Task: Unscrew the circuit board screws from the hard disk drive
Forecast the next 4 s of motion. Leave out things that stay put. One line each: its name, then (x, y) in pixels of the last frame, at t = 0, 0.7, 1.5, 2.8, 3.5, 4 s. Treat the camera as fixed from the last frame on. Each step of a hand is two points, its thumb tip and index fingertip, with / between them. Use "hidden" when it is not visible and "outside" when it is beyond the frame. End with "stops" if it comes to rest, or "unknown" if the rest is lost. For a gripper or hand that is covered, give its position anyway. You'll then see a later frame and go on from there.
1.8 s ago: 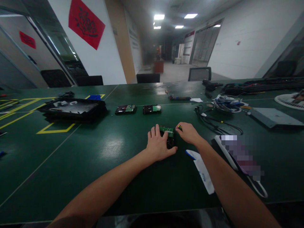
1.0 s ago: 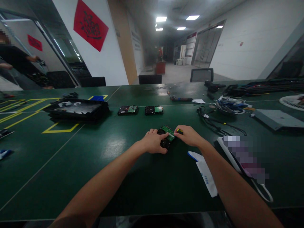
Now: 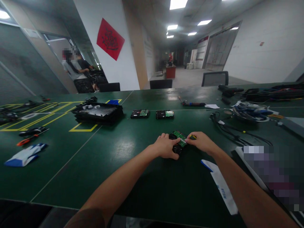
yellow and black screwdriver: (192, 137) (192, 138) (192, 138) (198, 127) (197, 126) (194, 126)
right hand: (186, 140)/(187, 140) (186, 139)/(187, 140) (187, 139)/(187, 141) (198, 125)/(197, 118) (195, 126)/(201, 114) (192, 128)/(196, 116)

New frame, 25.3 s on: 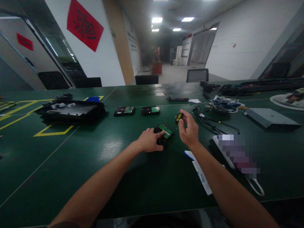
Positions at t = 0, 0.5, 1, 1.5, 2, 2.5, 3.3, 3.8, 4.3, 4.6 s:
yellow and black screwdriver: (178, 119) (178, 119) (178, 119) (177, 119) (178, 119) (179, 119) (206, 137) (203, 132) (187, 116) (180, 120)
right hand: (180, 120)/(181, 110) (179, 120)/(180, 110) (179, 120)/(180, 110) (180, 119)/(179, 111) (180, 119)/(181, 110) (177, 121)/(180, 110) (203, 131)/(205, 129) (199, 125)/(203, 123) (185, 117)/(190, 106) (178, 121)/(181, 110)

